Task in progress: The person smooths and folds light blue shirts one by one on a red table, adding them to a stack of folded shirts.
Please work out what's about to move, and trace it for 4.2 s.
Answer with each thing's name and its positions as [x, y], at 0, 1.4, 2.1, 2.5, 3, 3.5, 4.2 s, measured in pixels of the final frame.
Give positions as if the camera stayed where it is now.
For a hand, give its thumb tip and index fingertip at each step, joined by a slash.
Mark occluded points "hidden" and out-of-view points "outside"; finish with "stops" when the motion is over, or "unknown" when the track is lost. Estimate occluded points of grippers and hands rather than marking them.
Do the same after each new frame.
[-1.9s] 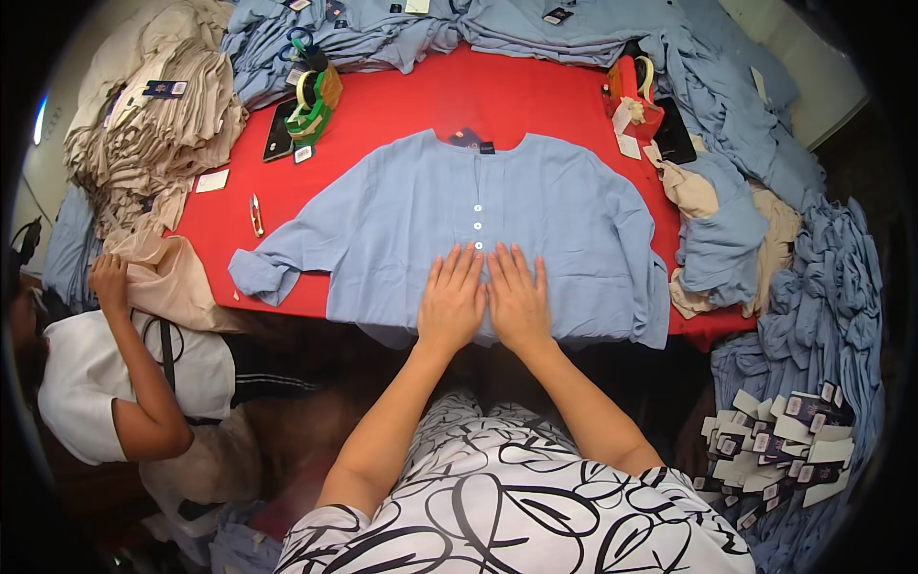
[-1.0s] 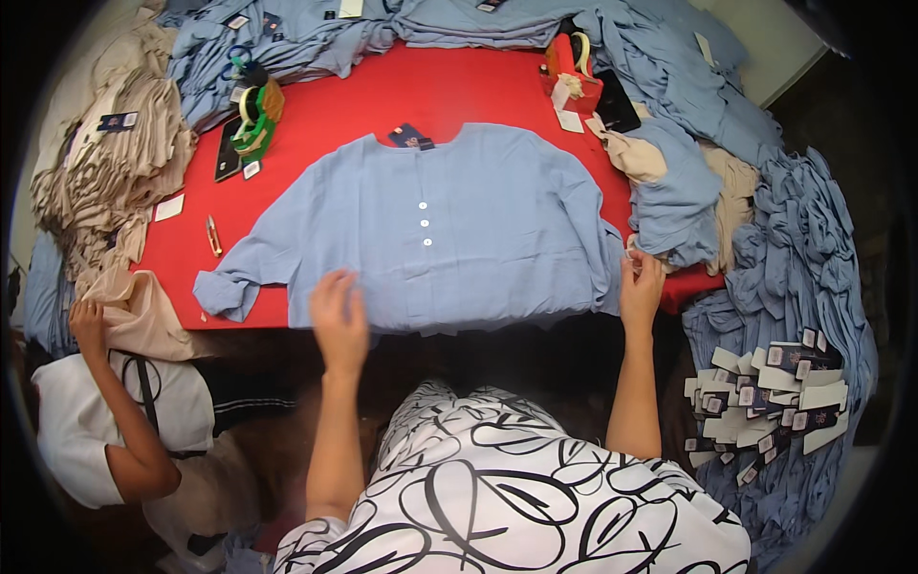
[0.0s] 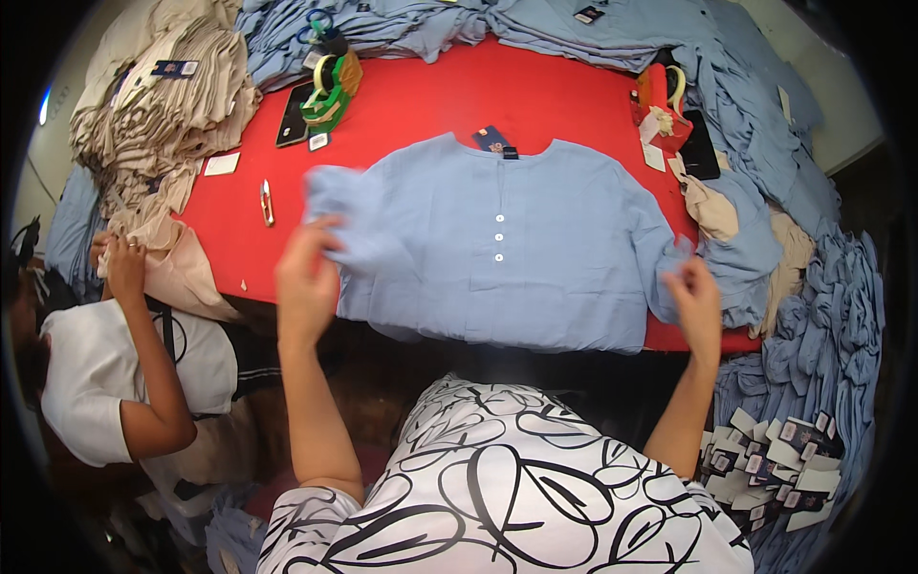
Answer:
small piece of masking tape: hidden [686, 129] [481, 152] [481, 157] [481, 164] [481, 172] [481, 172]
left hand: [326, 263]/[335, 248] [485, 216]/[483, 184] [491, 215]/[487, 179] [483, 211]/[479, 179] [334, 262]/[329, 255] [384, 222]/[380, 218] [368, 281]/[355, 277]
right hand: [668, 278]/[676, 277] [686, 131]/[687, 128] [491, 174]/[491, 165] [482, 169]/[478, 154] [485, 166]/[501, 144] [617, 256]/[620, 251] [620, 314]/[635, 310]

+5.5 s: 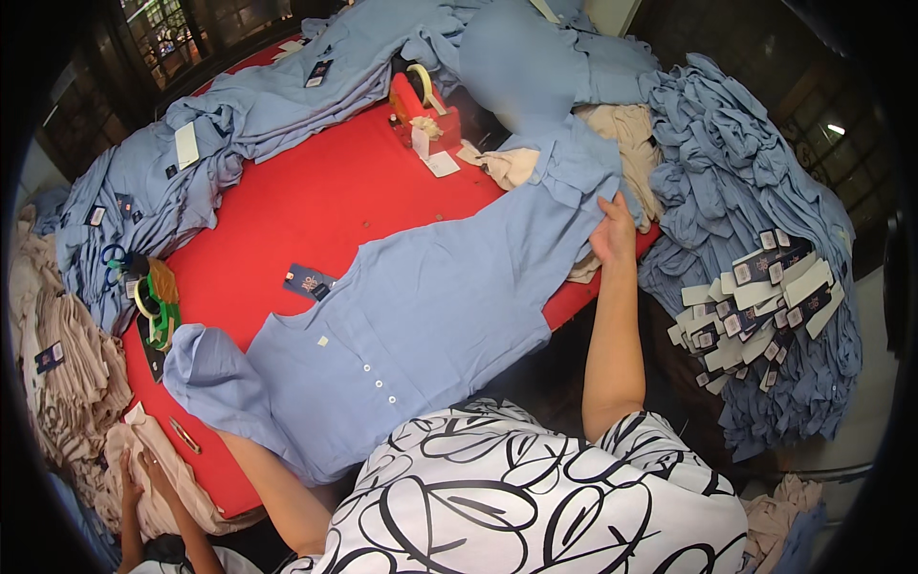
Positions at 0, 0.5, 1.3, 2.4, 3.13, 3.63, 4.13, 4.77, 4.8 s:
light blue buttoned shirt: [394, 352] [369, 359] [397, 325] [525, 60] [550, 58] stops
left hand: [206, 332]/[204, 323] [228, 337]/[210, 315] [201, 393]/[173, 373] [534, 92]/[527, 81] [572, 124]/[557, 97] [573, 146]/[570, 115] [317, 246]/[313, 236] [190, 163]/[181, 161] [207, 153]/[195, 152]
right hand: [601, 198]/[602, 177] [559, 174]/[563, 162] [596, 257]/[594, 233] [646, 53]/[646, 50] [611, 105]/[627, 96] [593, 110]/[602, 99] [392, 261]/[382, 249] [315, 246]/[310, 231] [300, 241]/[295, 223]

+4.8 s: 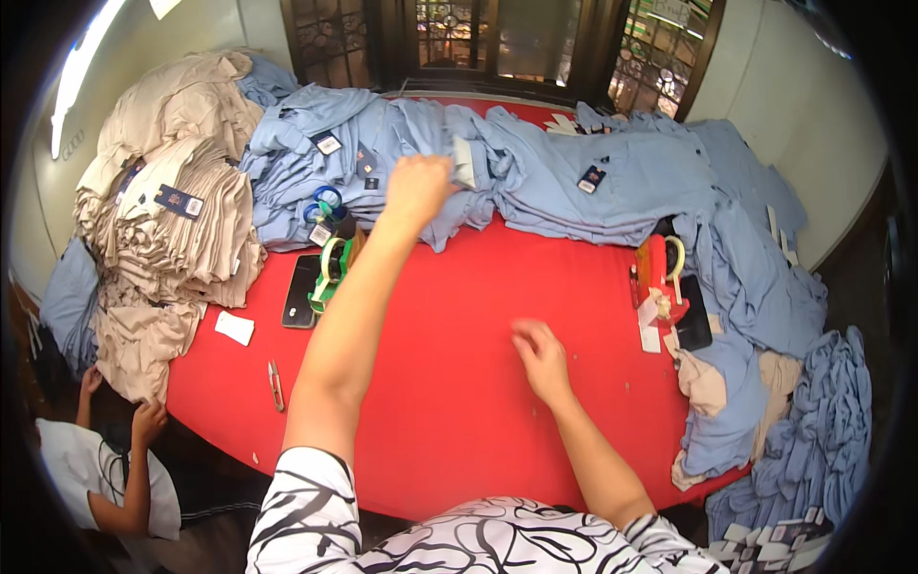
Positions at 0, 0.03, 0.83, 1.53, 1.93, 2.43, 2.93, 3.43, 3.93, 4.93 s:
light blue buttoned shirt: [445, 172] [449, 174] [560, 514] outside outside [530, 446] [531, 435] [537, 431] [538, 425] [532, 437]
left hand: [445, 185]/[437, 175] [471, 192]/[459, 182] [467, 513]/[469, 494] outside outside [468, 426]/[453, 397] [508, 388]/[513, 372] [524, 399]/[526, 387] [534, 382]/[530, 381] [504, 444]/[509, 430]
right hand: [516, 342]/[517, 324] [508, 330]/[509, 310] [646, 508]/[637, 491] [650, 545]/[628, 547] [782, 557]/[775, 555] [577, 423]/[583, 399] [553, 387]/[551, 376] [548, 397]/[552, 394] [544, 386]/[549, 387] [531, 435]/[538, 425]

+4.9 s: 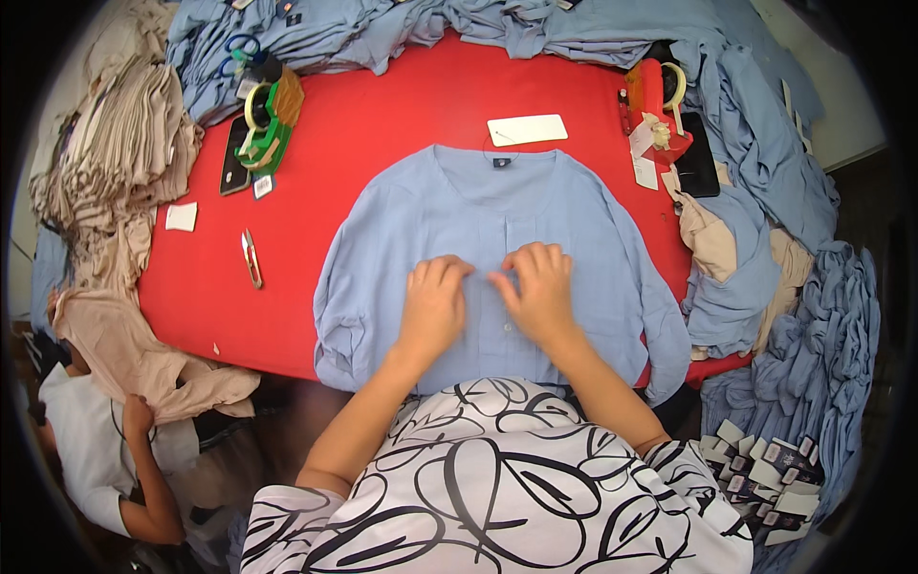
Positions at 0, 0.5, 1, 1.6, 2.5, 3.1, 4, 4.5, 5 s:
light blue buttoned shirt: [499, 280] [481, 294] [494, 281] [497, 282] [504, 270] [492, 265] [503, 290] [511, 287] [514, 279]
left hand: [467, 290]/[470, 271] [482, 297]/[476, 252] [506, 304]/[502, 258] [506, 323]/[500, 258] [433, 157]/[419, 144] [381, 204]/[367, 196] [492, 317]/[464, 282] [475, 234]/[471, 223] [483, 253]/[485, 226]
right hand: [499, 278]/[507, 265] [545, 269]/[545, 268] [531, 275]/[523, 253] [509, 283]/[513, 280] [559, 150]/[564, 144] [402, 204]/[412, 160] [519, 252]/[507, 237] [517, 340]/[518, 319] [487, 244]/[489, 233]

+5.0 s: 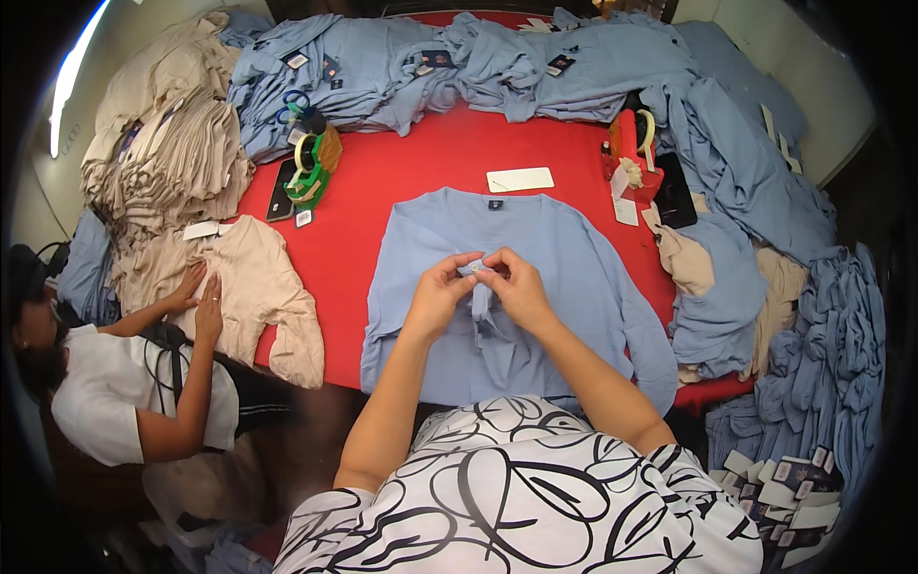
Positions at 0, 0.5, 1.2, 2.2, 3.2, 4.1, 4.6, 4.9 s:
light blue buttoned shirt: [502, 301] [499, 303] [509, 305] [507, 308] [493, 305] [485, 296] stops
left hand: [475, 278]/[479, 257] [458, 258]/[456, 237] [482, 280]/[483, 256] [558, 308]/[561, 275] [446, 282]/[439, 269] [496, 297]/[488, 254] [522, 331]/[515, 298] [505, 350]/[511, 337]
right hand: [478, 271]/[482, 264] [499, 312]/[509, 300] [519, 301]/[523, 288] [667, 259]/[666, 257] [553, 262]/[566, 235] [510, 297]/[518, 288] [529, 280]/[526, 274] [544, 282]/[543, 269]

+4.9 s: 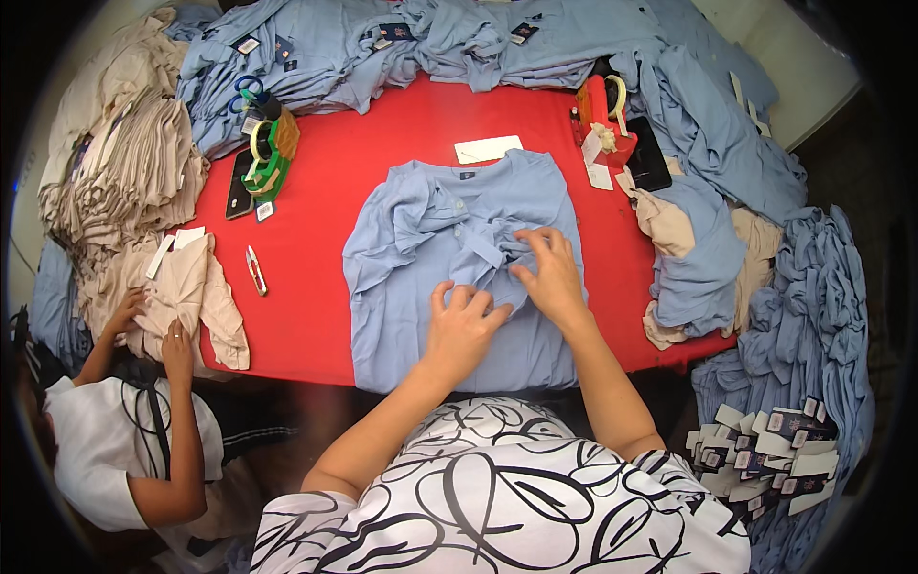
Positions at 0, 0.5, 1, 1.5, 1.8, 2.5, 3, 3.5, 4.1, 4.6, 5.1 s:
light blue buttoned shirt: [466, 276] [473, 280] [470, 280] [466, 266] [460, 262] [455, 228] [450, 226] [472, 231] [444, 235] [470, 230] [489, 241]
left hand: [493, 326]/[498, 312] [472, 325]/[466, 284] [380, 249]/[363, 220] [439, 332]/[433, 297] [436, 242]/[426, 202] [452, 339]/[450, 321] [349, 305]/[355, 316] [323, 339]/[339, 328] [335, 317]/[334, 276] [306, 288]/[329, 262] [274, 326]/[276, 331]
right hand: [527, 253]/[526, 240] [588, 212]/[582, 203] [548, 275]/[551, 243] [517, 337]/[512, 307] [500, 228]/[499, 199] [519, 301]/[522, 302] [542, 286]/[543, 274] [650, 247]/[644, 234] [589, 285]/[600, 270] [634, 258]/[624, 247] [658, 304]/[658, 283]

